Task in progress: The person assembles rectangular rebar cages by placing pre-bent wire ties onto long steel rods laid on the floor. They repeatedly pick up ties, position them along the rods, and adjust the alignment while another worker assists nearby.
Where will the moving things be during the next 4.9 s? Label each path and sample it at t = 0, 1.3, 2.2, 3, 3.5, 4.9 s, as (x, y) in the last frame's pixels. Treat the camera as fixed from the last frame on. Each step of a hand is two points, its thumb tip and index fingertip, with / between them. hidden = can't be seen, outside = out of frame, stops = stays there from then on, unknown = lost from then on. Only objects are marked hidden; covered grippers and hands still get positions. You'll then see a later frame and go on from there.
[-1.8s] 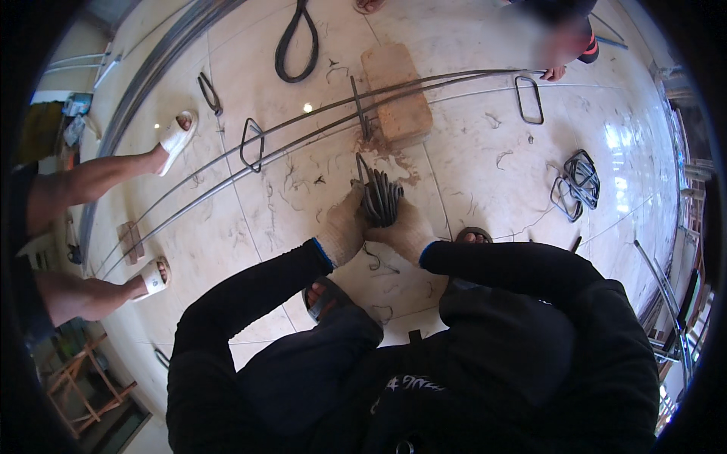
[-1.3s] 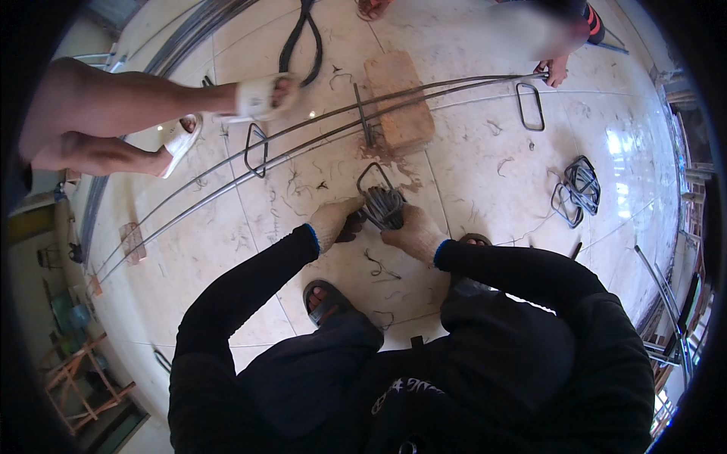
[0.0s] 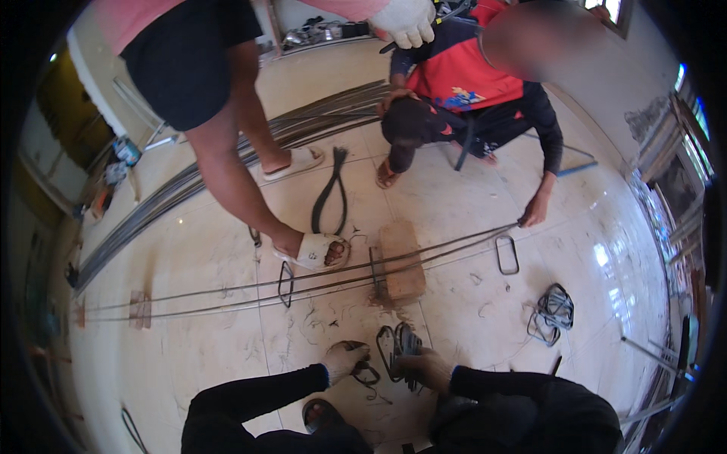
large bunch of rectangular steel ties: (404, 350) (559, 242) (525, 212) (513, 205) (499, 219) (489, 227)
long steel rod: (318, 274) (365, 264) (374, 262) (382, 258) (389, 258) (398, 243)
long steel rod: (318, 288) (354, 281) (359, 281) (363, 280) (369, 279) (372, 265)
left hand: (366, 346)/(369, 351) (438, 256)/(432, 247) (441, 251)/(433, 247) (437, 253)/(431, 250) (436, 255)/(430, 249) (455, 240)/(447, 233)
right hand: (398, 370)/(398, 369) (546, 260)/(538, 252) (516, 222)/(520, 217) (498, 222)/(493, 212) (473, 250)/(490, 228) (505, 295)/(513, 281)

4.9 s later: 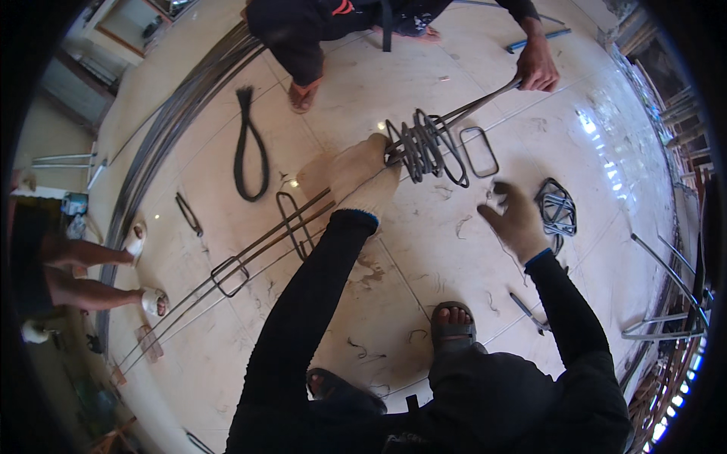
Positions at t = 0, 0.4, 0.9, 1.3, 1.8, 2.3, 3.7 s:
large bunch of rectangular steel ties: (425, 148) (397, 144) (282, 218) (241, 282) (209, 311) stops
long steel rod: (290, 218) (256, 247) (200, 305) (215, 306) (215, 306) (298, 239) (271, 234)
long steel rod: (295, 228) (274, 236) (229, 278) (270, 265) (270, 265) (309, 237) (284, 252)
rectangular steel tie: (295, 225) (295, 225) (299, 243) hidden hidden hidden hidden
left hand: (396, 157)/(382, 150) (375, 163)/(366, 150) (290, 205)/(285, 196) (230, 264)/(233, 272) (280, 269)/(242, 227) (291, 231)/(283, 233) (266, 235)/(259, 239)
right hand: (484, 209)/(492, 187) (414, 161)/(419, 149) (317, 229)/(301, 199) (256, 296)/(254, 271) (397, 212)/(391, 195) (441, 135)/(441, 141) (408, 154)/(405, 162)

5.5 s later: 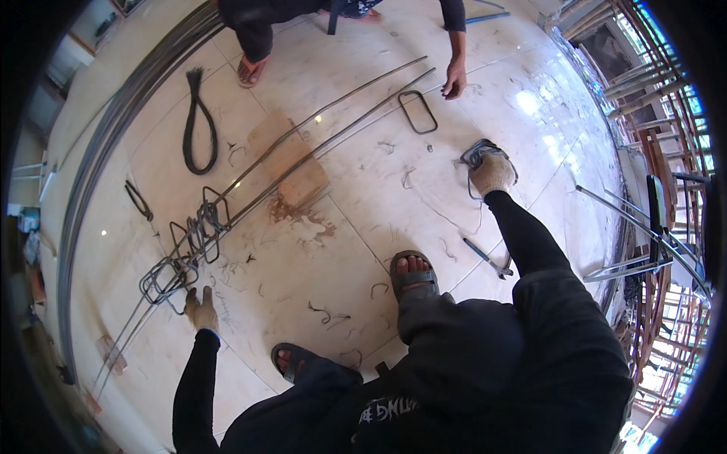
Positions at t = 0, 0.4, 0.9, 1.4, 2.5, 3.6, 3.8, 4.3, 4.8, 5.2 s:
small bunch of rectangular steel ties: (482, 153) (473, 132) (347, 231) (345, 233) (353, 202) (435, 72) (400, 79) (234, 143) (288, 142) (241, 196)
long steel rod: (233, 185) (233, 185) (233, 185) (233, 185) (233, 185) (263, 179) (259, 177) (200, 219) (178, 254) (164, 262)
long steel rod: (242, 213) (242, 213) (242, 213) (242, 213) (242, 213) (269, 192) (266, 188) (212, 231) (189, 259) (175, 265)
left hand: (205, 289)/(190, 290) (243, 273)/(231, 270) (310, 214)/(317, 207) (340, 237)/(333, 228) (347, 210)/(323, 181) (268, 196)/(252, 193) (264, 190)/(250, 188) (260, 188)/(251, 182) (275, 194)/(258, 176) (261, 197)/(245, 177)
right hand: (477, 167)/(482, 161) (487, 132)/(485, 131) (352, 207)/(355, 221) (343, 218)/(343, 221) (365, 212)/(355, 210) (432, 71)/(433, 66) (403, 76)/(407, 70) (274, 161)/(269, 135) (337, 127)/(329, 115) (266, 168)/(256, 158)

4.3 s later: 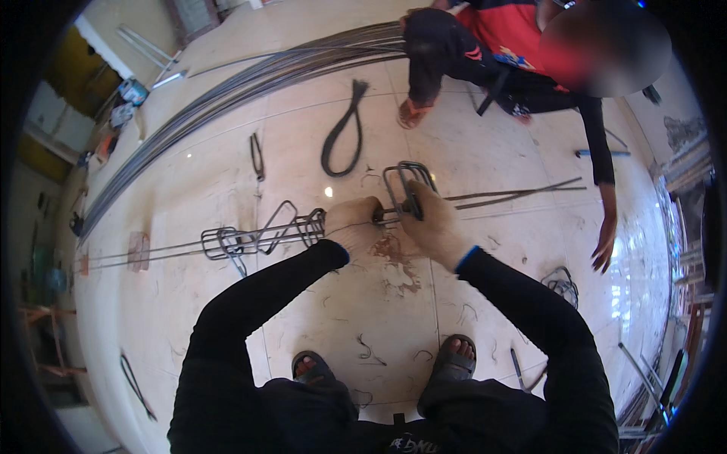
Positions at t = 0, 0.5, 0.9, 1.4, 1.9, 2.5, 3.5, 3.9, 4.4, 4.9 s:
small bunch of rectangular steel ties: (409, 188) (428, 204) (376, 227) (366, 227) (291, 226) (274, 233) (294, 222) (294, 222) (294, 222) hidden
long steel rod: (318, 218) (276, 230) (259, 228) (280, 232) (320, 220) (276, 231) (336, 222) (352, 216) (349, 199) (294, 214)
long steel rod: (318, 233) (282, 240) (266, 235) (271, 242) (324, 224) (279, 237) (337, 232) (373, 220) (347, 231) (328, 233)
left hand: (379, 225)/(373, 215) (392, 239)/(384, 215) (379, 233)/(372, 208) (385, 206)/(381, 210) (294, 219)/(287, 200) (301, 245)/(287, 244) (256, 237)/(245, 228) (369, 216)/(363, 214) (347, 202)/(338, 203) (343, 213)/(337, 209)
right hand: (409, 213)/(414, 188) (465, 212)/(464, 198) (395, 212)/(389, 198) (400, 225)/(396, 212) (398, 214)/(390, 205) (401, 225)/(405, 217) (422, 241)/(423, 228) (455, 209)/(451, 209) (455, 228)/(451, 225) (479, 208)/(479, 200)

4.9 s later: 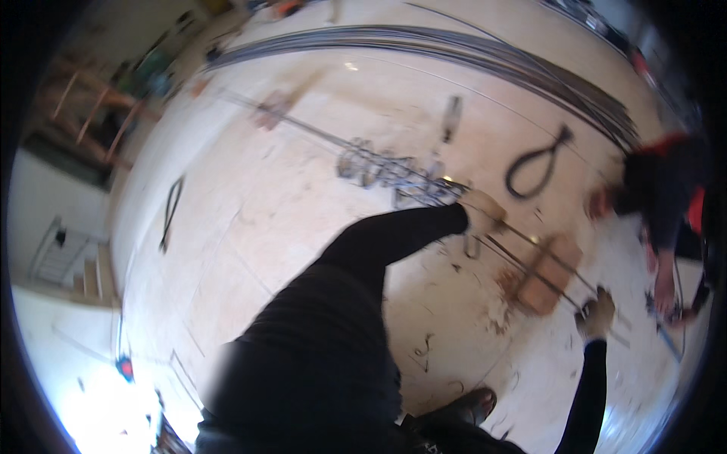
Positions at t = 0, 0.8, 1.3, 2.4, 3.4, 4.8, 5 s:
large bunch of rectangular steel ties: (375, 168) (375, 168) (375, 168) (375, 168) (375, 168) (347, 148) (340, 150)
long steel rod: (460, 195) (428, 180) (403, 165) (476, 195) (442, 179) (390, 158) (390, 158)
long steel rod: (468, 230) (445, 214) (398, 183) (450, 221) (426, 207) (387, 174) (387, 174)
left hand: (500, 228)/(493, 219) (470, 211)/(461, 202) (402, 163)/(402, 161) (481, 203)/(475, 198) (453, 189)/(448, 184) (353, 153)/(339, 153) (350, 162)/(339, 157)
right hand: (582, 307)/(588, 301) (583, 294)/(582, 281) (521, 271)/(551, 243) (562, 305)/(561, 305) (552, 297)/(550, 294) (512, 308)/(518, 292) (508, 310)/(513, 294)

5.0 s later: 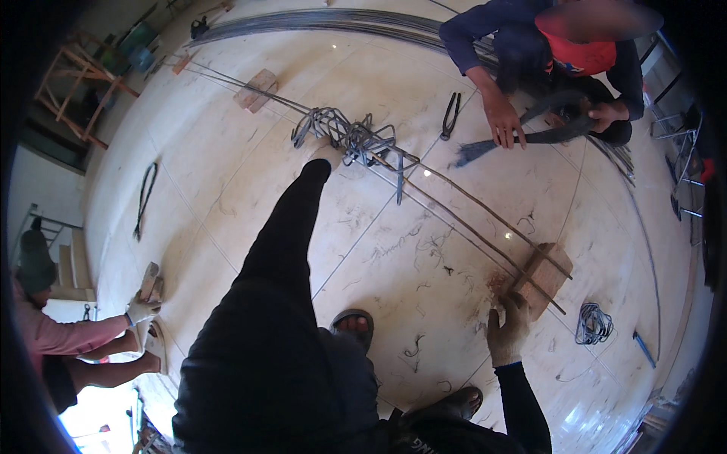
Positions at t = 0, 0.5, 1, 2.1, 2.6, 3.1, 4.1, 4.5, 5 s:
rectangular steel tie: (401, 178) (401, 178) (401, 178) (404, 182) (423, 179) (430, 188) (436, 189) (468, 210) (530, 250)
left hand: (347, 147)/(335, 141) (350, 150)/(336, 152) (363, 136)/(345, 137) (385, 167)/(377, 159) (406, 167)/(400, 161) (427, 204)/(408, 186) (411, 180)/(412, 173) (446, 213)/(447, 204) (507, 255)/(507, 236)
right hand: (499, 313)/(506, 299) (499, 314)/(505, 297) (497, 313)/(504, 295) (489, 319)/(497, 303) (489, 321)/(496, 305) (486, 320)/(493, 305) (484, 322)/(491, 307) (483, 324)/(489, 309) (501, 317)/(508, 308)

